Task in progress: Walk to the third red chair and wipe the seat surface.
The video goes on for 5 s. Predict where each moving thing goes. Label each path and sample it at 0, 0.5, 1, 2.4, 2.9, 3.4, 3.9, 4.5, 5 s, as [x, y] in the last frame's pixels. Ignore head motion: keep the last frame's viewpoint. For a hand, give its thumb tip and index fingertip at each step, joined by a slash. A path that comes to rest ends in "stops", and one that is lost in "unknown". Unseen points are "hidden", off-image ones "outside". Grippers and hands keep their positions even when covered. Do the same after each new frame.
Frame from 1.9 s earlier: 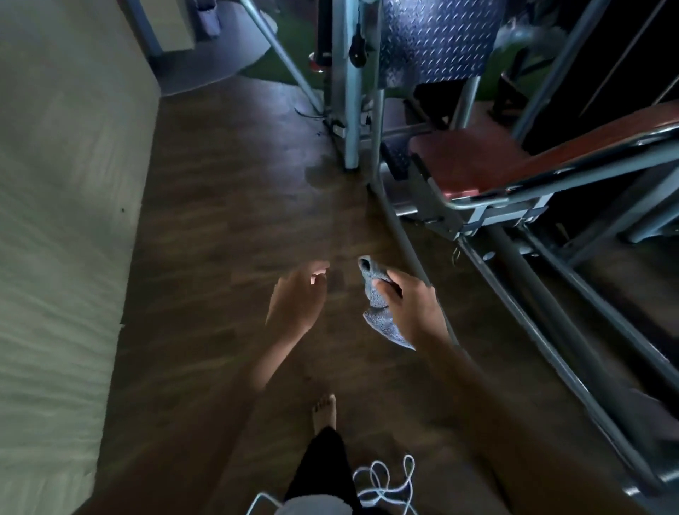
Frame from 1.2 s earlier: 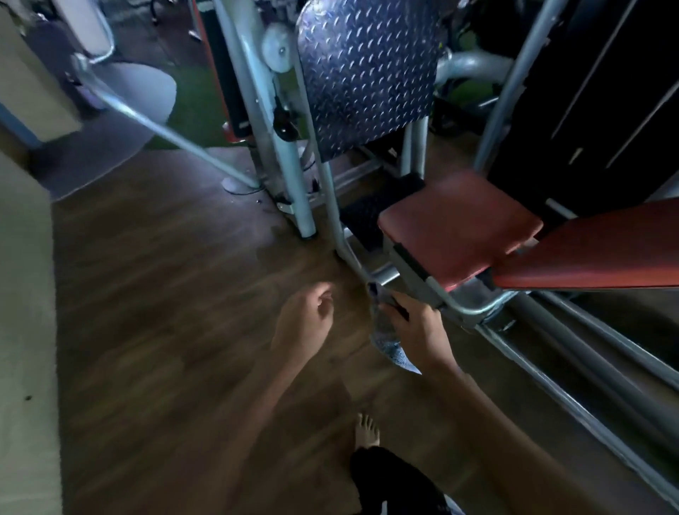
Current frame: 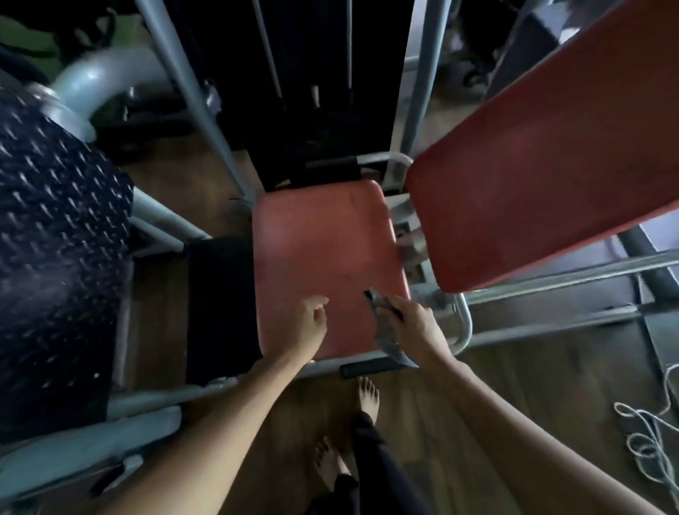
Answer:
gray cleaning cloth: [387, 330] [370, 312] [368, 301] [367, 292] [364, 279] [350, 286] [362, 255] [376, 247] [358, 238]
left hand: [317, 304]/[326, 293] [289, 303]/[285, 291] [293, 273]/[285, 258] [293, 272]/[284, 257] [294, 272]/[284, 257] [294, 272]/[285, 257] [294, 273]/[284, 258] [294, 268]/[286, 255] [311, 235]/[303, 220]
right hand: [382, 309]/[376, 305] [348, 329]/[348, 317] [349, 302]/[378, 284] [347, 300]/[352, 280] [343, 281]/[348, 264] [332, 294]/[331, 277] [343, 254]/[348, 239] [360, 244]/[366, 230] [343, 242]/[342, 227]

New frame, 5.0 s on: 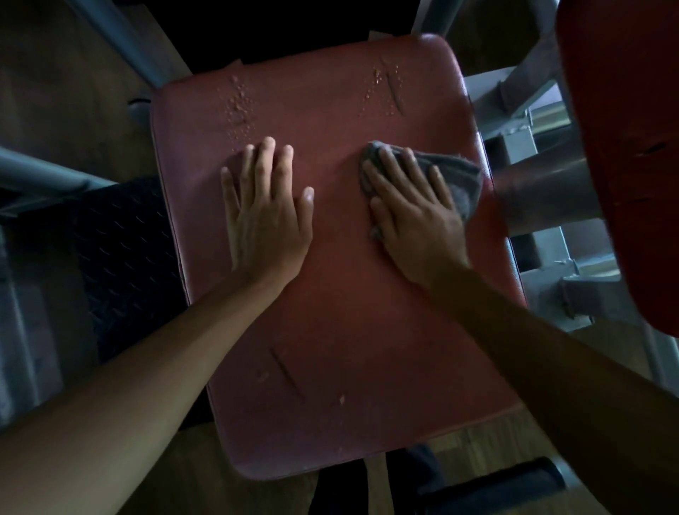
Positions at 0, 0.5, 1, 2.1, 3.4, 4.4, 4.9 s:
gray cleaning cloth: [418, 186] [440, 168] [453, 141] [424, 114] [418, 139] [365, 159] [357, 161]
left hand: [303, 186]/[279, 145] [302, 185]/[277, 143] [303, 184]/[276, 141] [304, 186]/[277, 143] [304, 186]/[278, 144] [283, 177]/[270, 140] [396, 154]/[349, 118]
right hand: [380, 197]/[375, 158] [391, 174]/[397, 134] [413, 145]/[418, 107] [390, 130]/[381, 93] [385, 169]/[372, 130] [332, 164]/[329, 121] [423, 154]/[410, 120]

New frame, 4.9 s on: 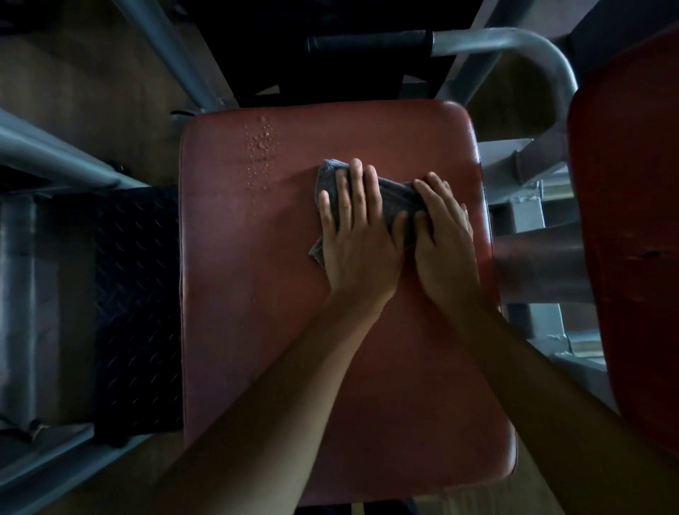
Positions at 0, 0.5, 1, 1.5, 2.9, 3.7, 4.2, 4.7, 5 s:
gray cleaning cloth: [363, 210] [275, 249] [252, 231] [259, 227] [230, 137] [238, 177] [270, 245] [306, 250] [310, 297]
left hand: [400, 210]/[362, 170] [304, 254]/[269, 212] [277, 201]/[214, 191] [302, 220]/[260, 179] [255, 114]/[215, 106] [268, 163]/[224, 131] [210, 238]/[200, 212] [213, 282]/[187, 248] [251, 288]/[252, 253]
right hand: [426, 214]/[419, 180] [373, 199]/[382, 173] [345, 160]/[361, 129] [346, 161]/[362, 129] [359, 160]/[363, 127] [371, 199]/[379, 161] [259, 225]/[250, 199] [264, 244]/[279, 200] [317, 266]/[314, 240]

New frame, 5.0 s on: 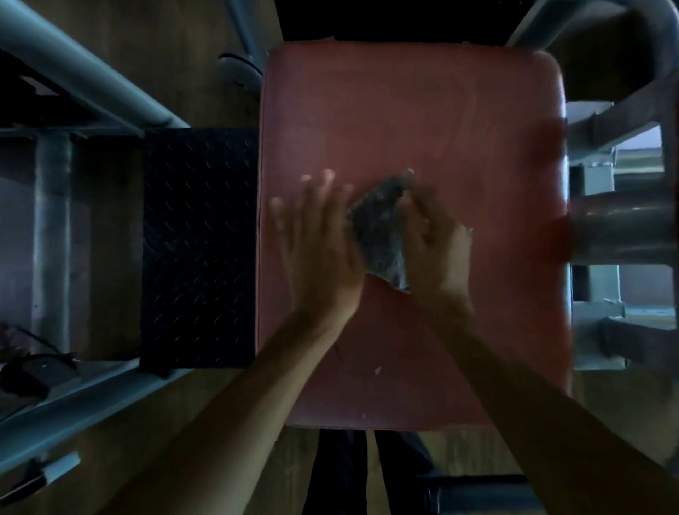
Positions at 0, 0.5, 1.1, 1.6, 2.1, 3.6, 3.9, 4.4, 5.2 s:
gray cleaning cloth: [395, 231] [366, 226] [291, 317] [339, 396] [333, 385] [317, 335] [319, 330] [333, 344] [383, 355]
left hand: [337, 218]/[336, 185] [408, 244]/[385, 189] [320, 318]/[274, 277] [380, 401]/[336, 362] [372, 392]/[337, 342] [354, 331]/[306, 297] [353, 331]/[317, 286] [374, 344]/[329, 306] [295, 317]/[274, 279]
right hand: [409, 200]/[405, 174] [447, 238]/[462, 204] [441, 277]/[457, 237] [441, 281]/[457, 239] [441, 280]/[457, 239] [441, 281]/[457, 240] [441, 280]/[458, 240] [442, 280]/[458, 240] [342, 368]/[354, 316]

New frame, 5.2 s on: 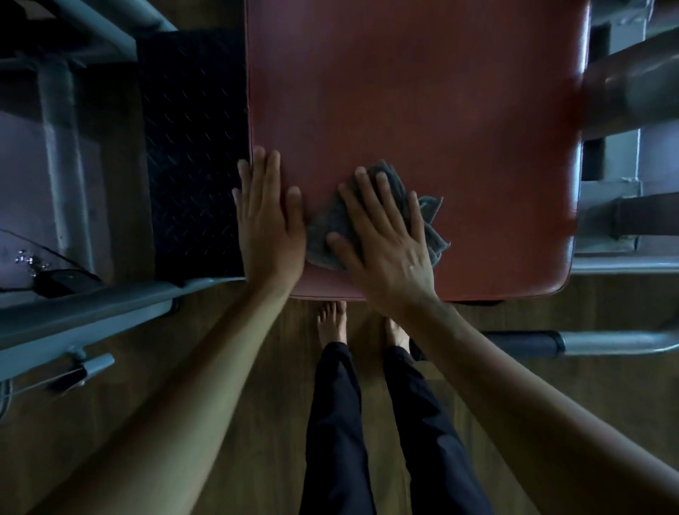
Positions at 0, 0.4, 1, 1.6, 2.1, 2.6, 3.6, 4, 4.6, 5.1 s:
gray cleaning cloth: [377, 221] [415, 223] [535, 226] [551, 215] [555, 148] [555, 40] outside outside outside outside
left hand: [288, 187]/[266, 152] [347, 178]/[334, 129] [462, 159]/[461, 107] [491, 109]/[494, 52] [485, 32]/outside [479, 36]/outside outside outside outside outside
right hand: [335, 232]/[348, 185] [368, 235]/[391, 184] [506, 211]/[558, 183] [541, 187]/[600, 196] [546, 110]/[594, 127] outside/[600, 6] outside outside outside outside

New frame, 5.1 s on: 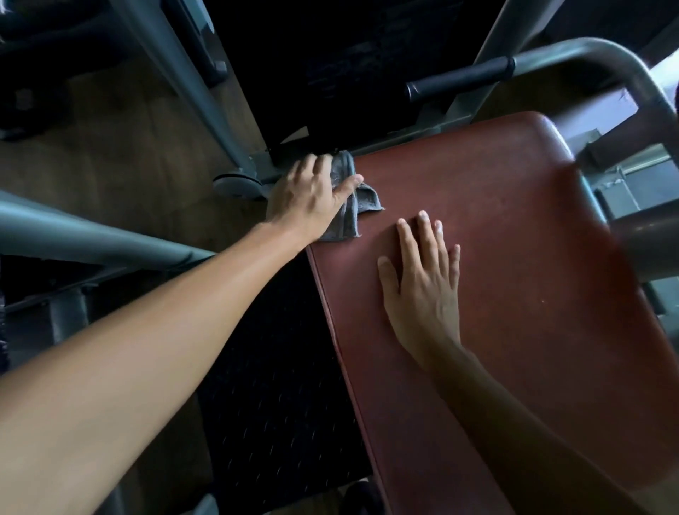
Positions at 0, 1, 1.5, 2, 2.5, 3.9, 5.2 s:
gray cleaning cloth: [332, 198] [318, 187] [320, 199] [322, 213] [332, 230] [388, 452] [371, 390]
left hand: [355, 176]/[325, 159] [311, 174]/[308, 173] unknown
right hand: [388, 256]/[407, 220] [373, 283]/[377, 246] [372, 401]/[373, 352] [373, 406]/[374, 358] [373, 407]/[374, 358] [414, 383]/[413, 340] [413, 389]/[413, 346]

